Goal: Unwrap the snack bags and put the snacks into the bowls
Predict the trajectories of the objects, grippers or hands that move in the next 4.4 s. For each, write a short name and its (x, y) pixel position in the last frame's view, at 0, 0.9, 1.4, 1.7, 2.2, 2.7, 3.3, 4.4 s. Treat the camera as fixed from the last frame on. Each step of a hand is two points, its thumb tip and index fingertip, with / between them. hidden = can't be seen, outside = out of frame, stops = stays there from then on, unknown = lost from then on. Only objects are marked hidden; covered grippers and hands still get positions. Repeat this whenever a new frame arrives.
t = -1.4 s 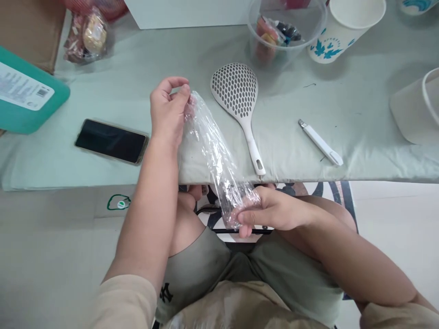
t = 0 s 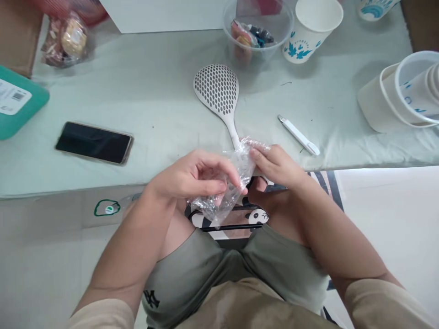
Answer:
clear plastic wrap: (232, 178) (247, 157) (250, 157) (247, 146) (245, 153) (239, 136) (222, 109) hidden
left hand: (234, 189)/(240, 188) (242, 185)/(252, 136) (241, 172)/(250, 145) (232, 153)/(243, 131) (249, 164)/(253, 145) (247, 140)/(240, 133) (226, 107)/(222, 112) (261, 41)/(256, 55)
right hand: (245, 150)/(246, 162) (245, 177)/(251, 199) unknown

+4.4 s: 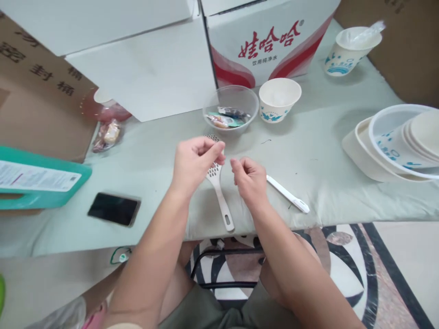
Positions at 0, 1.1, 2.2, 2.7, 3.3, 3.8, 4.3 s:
white slotted strainer spoon: (215, 177) (219, 176) (109, 147) (148, 172) (226, 179) (236, 208) (236, 208)
bundle of snack packets: (107, 135) (107, 135) hidden (132, 155) (183, 177) (201, 179) (221, 180)
clear plastic wrap: (107, 136) (107, 136) hidden hidden (199, 173) (218, 175) (236, 171)
left hand: (225, 142)/(223, 151) (157, 167)/(167, 178) (92, 184)/(92, 187) (92, 182)/(92, 190) (179, 177)/(167, 164) (188, 175)/(181, 158) (204, 170)/(212, 164)
right hand: (231, 157)/(236, 175) (223, 199)/(232, 188) (130, 159)/(124, 149) (166, 191)/(168, 171) (234, 204)/(238, 183) (213, 185)/(211, 175) (223, 189)/(222, 174)

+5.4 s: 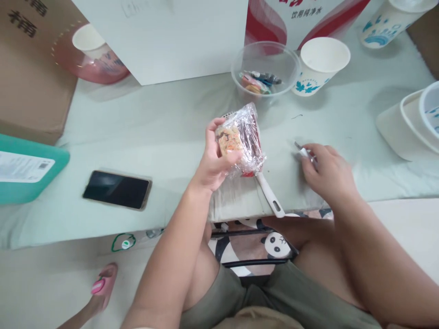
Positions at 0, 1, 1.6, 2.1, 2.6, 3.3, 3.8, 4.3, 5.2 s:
bundle of snack packets: (241, 141) (254, 152) (251, 151) (234, 143) (240, 147) (247, 152) (250, 149) (227, 141) (250, 189)
white utility knife: (307, 156) (291, 172) (276, 180) (262, 189) (249, 189) (321, 154) stops
clear plastic wrap: (241, 138) (255, 145) (252, 144) (234, 138) (240, 143) (248, 150) (251, 151) (233, 161) (234, 208)
left hand: (246, 145)/(227, 119) (262, 164)/(255, 145) (251, 164)/(251, 147) (238, 148)/(227, 135) unknown
right hand: (305, 159)/(301, 150) (280, 156)/(267, 169) (264, 168)/(260, 181) (253, 184)/(251, 195) (245, 192)/(244, 201) (284, 159)/(284, 147) (268, 178)/(262, 181) (258, 196)/(253, 203) (270, 174)/(265, 170)

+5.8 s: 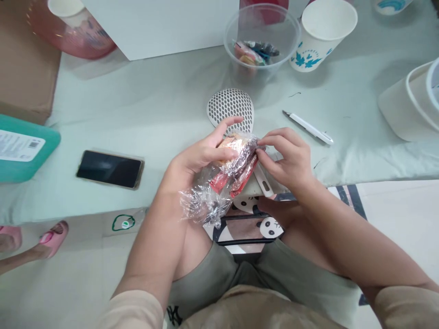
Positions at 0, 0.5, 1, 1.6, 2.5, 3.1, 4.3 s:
bundle of snack packets: (237, 164) (240, 168) (254, 147) (261, 150) (268, 143) (271, 140) (274, 134)
clear plastic wrap: (221, 183) (229, 176) (251, 153) (255, 160) (252, 155) (248, 152) (254, 142)
left hand: (240, 157)/(245, 120) (238, 168)/(247, 125) (254, 156)/(247, 108) (262, 134)/(236, 143) (208, 104)/(200, 127) (226, 129)/(227, 120) (254, 126)/(247, 128)
right hand: (258, 150)/(256, 149) (279, 127)/(281, 135) (260, 143)/(256, 128) (247, 150)/(259, 137) (271, 133)/(266, 128) (279, 129)/(264, 128) (279, 138)/(289, 103)

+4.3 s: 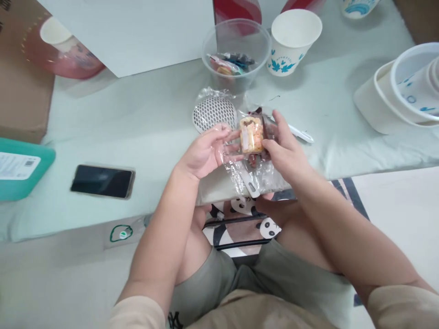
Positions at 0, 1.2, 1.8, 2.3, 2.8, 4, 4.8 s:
bundle of snack packets: (257, 137) (248, 136) (249, 137) (249, 138) (254, 134) (280, 118) (332, 101)
clear plastic wrap: (237, 146) (230, 157) (229, 156) (229, 155) (230, 152) (229, 145) (236, 139)
left hand: (232, 133)/(227, 134) (202, 127)/(204, 136) (200, 126)/(204, 137) (202, 129)/(206, 138) (199, 127)/(204, 137) (195, 129)/(198, 137) (192, 127)/(194, 136)
right hand: (262, 141)/(268, 108) (233, 152)/(247, 121) (249, 157)/(248, 126) (247, 160)/(242, 132) (255, 156)/(254, 124) (266, 141)/(281, 110) (314, 114)/(325, 109)

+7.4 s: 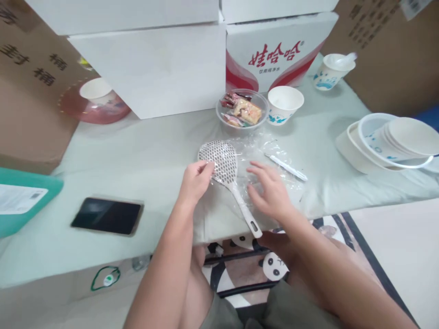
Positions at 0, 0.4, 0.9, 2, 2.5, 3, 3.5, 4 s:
clear plastic wrap: (247, 167) (222, 176) hidden (214, 194) (221, 176) (210, 183) (205, 172) (226, 164)
left hand: (214, 163)/(212, 174) (185, 157)/(189, 166) unknown
right hand: (252, 181)/(245, 167) (251, 199)/(236, 182) (251, 196)/(243, 193) (256, 204)/(255, 212) (262, 175)/(268, 155) (256, 176)/(256, 159) (243, 174)/(248, 176) (258, 161)/(264, 163)

